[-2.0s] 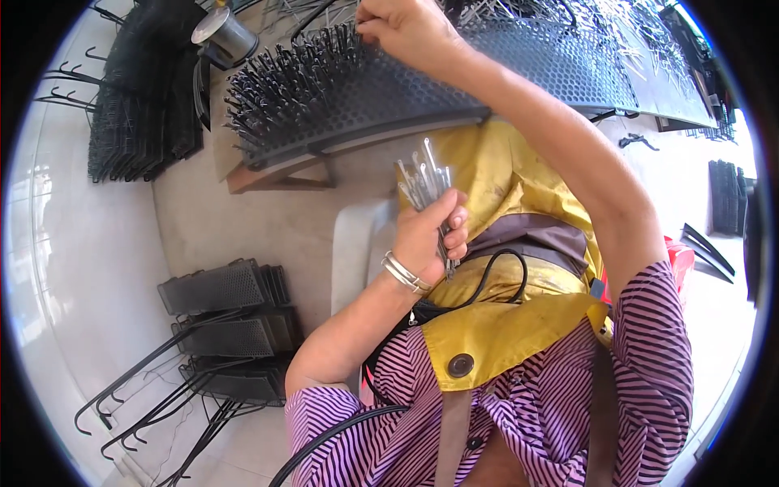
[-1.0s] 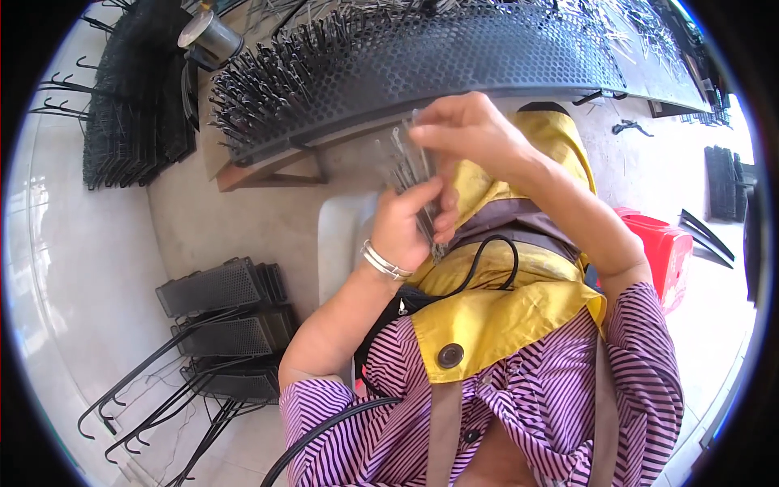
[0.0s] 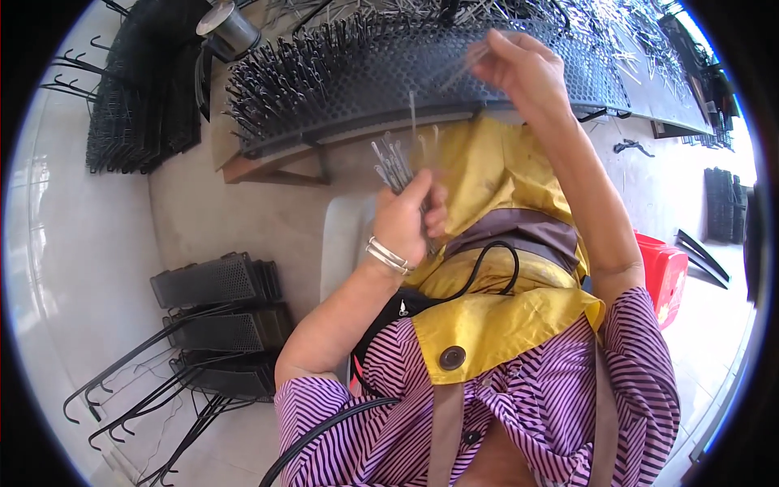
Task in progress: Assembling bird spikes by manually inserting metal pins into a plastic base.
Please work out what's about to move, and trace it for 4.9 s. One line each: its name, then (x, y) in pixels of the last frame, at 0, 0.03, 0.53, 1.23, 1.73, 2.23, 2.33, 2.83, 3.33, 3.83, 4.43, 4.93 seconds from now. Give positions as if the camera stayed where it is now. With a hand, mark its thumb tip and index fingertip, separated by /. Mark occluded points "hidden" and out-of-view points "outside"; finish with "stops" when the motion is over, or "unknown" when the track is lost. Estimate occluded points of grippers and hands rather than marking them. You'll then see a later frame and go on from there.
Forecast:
bundle of metal pins: (405, 180) (404, 179) (415, 187) (418, 187) (418, 186) (419, 187) (420, 187) (413, 191) (419, 186) (404, 190) stops
left hand: (432, 172)/(446, 177) (428, 171)/(442, 176) (432, 177)/(445, 182) (434, 179)/(448, 185) (434, 179)/(448, 185) (434, 181)/(449, 187) (435, 180)/(449, 186) (434, 179)/(447, 184) (439, 177)/(458, 181) (424, 177)/(432, 170) stops
right hand: (486, 39)/(477, 46) (486, 35)/(475, 40) (406, 19)/(401, 16) (351, 34)/(355, 31) (363, 30)/(367, 25) (357, 33)/(354, 30) (360, 34)/(356, 32) (409, 74)/(409, 59) (438, 96)/(431, 79) (370, 23)/(371, 11) (345, 49)/(337, 42) (323, 47)/(315, 43)

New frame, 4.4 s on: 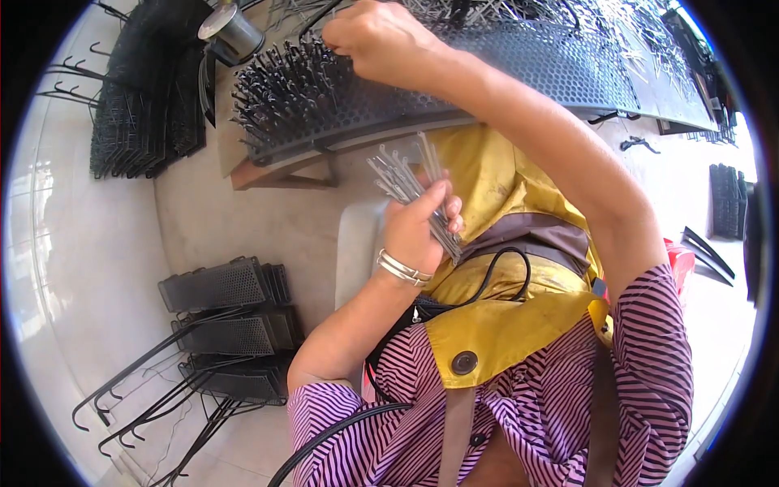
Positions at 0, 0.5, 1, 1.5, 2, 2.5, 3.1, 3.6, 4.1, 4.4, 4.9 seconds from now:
bundle of metal pins: (417, 195) (418, 191) (414, 187) (416, 190) (422, 192) (420, 193) (419, 193) (418, 193) (437, 202) (419, 204) (430, 208)
right hand: (353, 53)/(345, 45) (330, 50)/(322, 47) (425, 147)/(429, 133) (428, 25)/(427, 21) (351, 36)/(359, 30) (373, 9)/(383, 8) (352, 41)/(362, 41) (414, 105)/(418, 94) (452, 156)/(451, 157) (468, 87)/(463, 89) (404, 9)/(400, 8)

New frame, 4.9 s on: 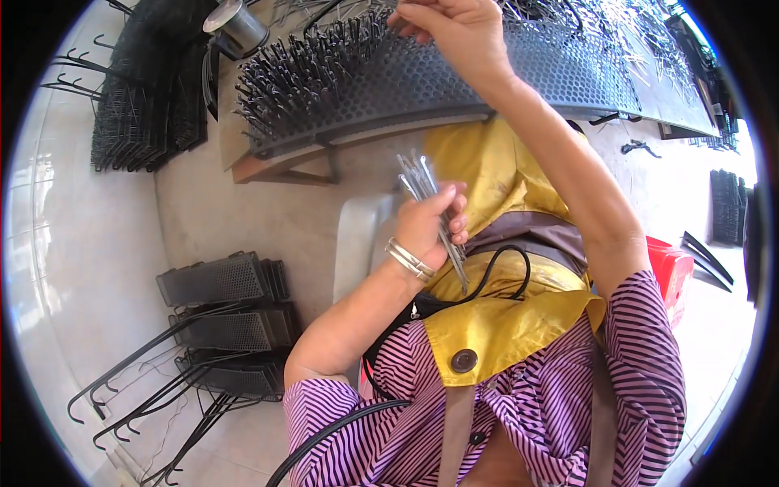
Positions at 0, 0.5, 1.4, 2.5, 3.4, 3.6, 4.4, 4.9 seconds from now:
bundle of metal pins: (430, 205) (428, 204) (429, 204) (445, 235) (393, 189) (397, 190) (416, 192) (418, 194)
small bunch of metal pins: hidden hidden hidden (469, 212) (475, 157) (472, 138) (407, 47) (391, 42)
left hand: (452, 189)/(460, 190) (452, 189)/(460, 190) (451, 185)/(462, 187) (468, 239)/(472, 229) (412, 175)/(416, 174) (415, 177)/(418, 177) (436, 187)/(441, 187) (438, 187)/(441, 186)
right hand: (408, 7)/(404, 6) (404, 18)/(407, 17) (369, 52)/(373, 41) (473, 190)/(466, 196) (499, 122)/(493, 127) (497, 104)/(489, 105) (417, 23)/(410, 17) (404, 29)/(398, 20)

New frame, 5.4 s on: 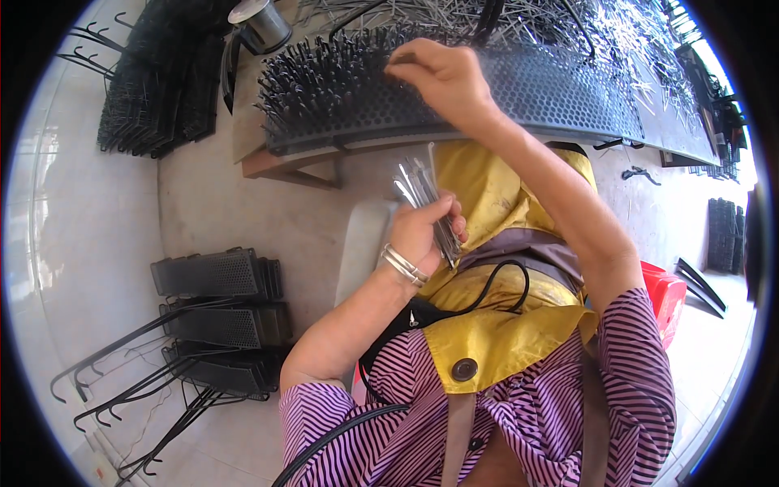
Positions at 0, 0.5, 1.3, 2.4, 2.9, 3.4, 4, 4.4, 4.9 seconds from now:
small bunch of metal pins: (394, 68) (384, 60) (373, 59) (379, 60) (381, 70) hidden hidden hidden hidden
right hand: (402, 64)/(397, 56) (386, 55)/(385, 48) (374, 43)/(375, 37) (382, 57)/(389, 53) (385, 75)/(390, 65) (391, 83)/(396, 75) (390, 70)/(394, 63) (376, 64)/(379, 58) (394, 79)/(401, 78)

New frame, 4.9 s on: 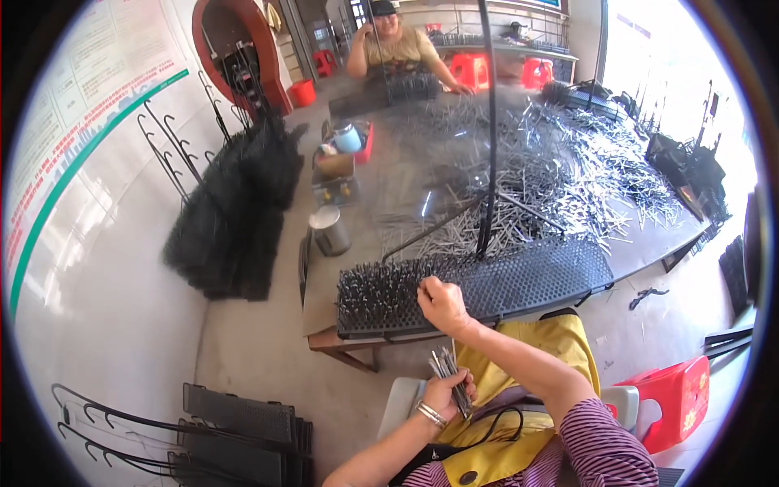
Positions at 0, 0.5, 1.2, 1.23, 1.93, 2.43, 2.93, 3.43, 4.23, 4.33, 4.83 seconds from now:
right hand: (420, 289)/(425, 288) (423, 289)/(428, 288) (439, 283)/(440, 277) (443, 282)/(442, 275) (469, 282)/(471, 276) (440, 284)/(441, 284) (424, 284)/(425, 281) (413, 283)/(410, 274) (457, 354)/(460, 343) (463, 353)/(464, 351) (486, 319)/(484, 318)

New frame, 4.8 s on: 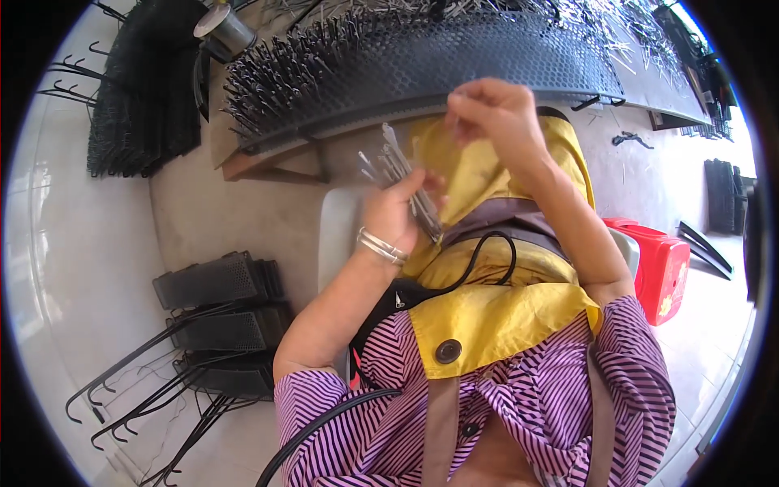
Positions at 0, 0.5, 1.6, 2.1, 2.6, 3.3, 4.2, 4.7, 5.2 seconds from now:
metal pin: hidden hidden hidden hidden hidden (427, 146) (424, 136) (430, 157) (398, 70)
left hand: (421, 172)/(423, 164) (406, 164)/(413, 166) (403, 159)/(416, 162) (411, 164)/(417, 168) (411, 166)/(420, 168) (428, 172)/(435, 173) (416, 164)/(421, 163) (413, 166)/(420, 166) (425, 176)/(431, 180)
right hand: (453, 101)/(449, 100) (372, 24)/(370, 21) (415, 130)/(420, 125) (377, 24)/(381, 18) (356, 70)/(347, 66) (417, 137)/(419, 128) (436, 106)/(431, 116) (439, 120)/(442, 123) (423, 31)/(422, 32)

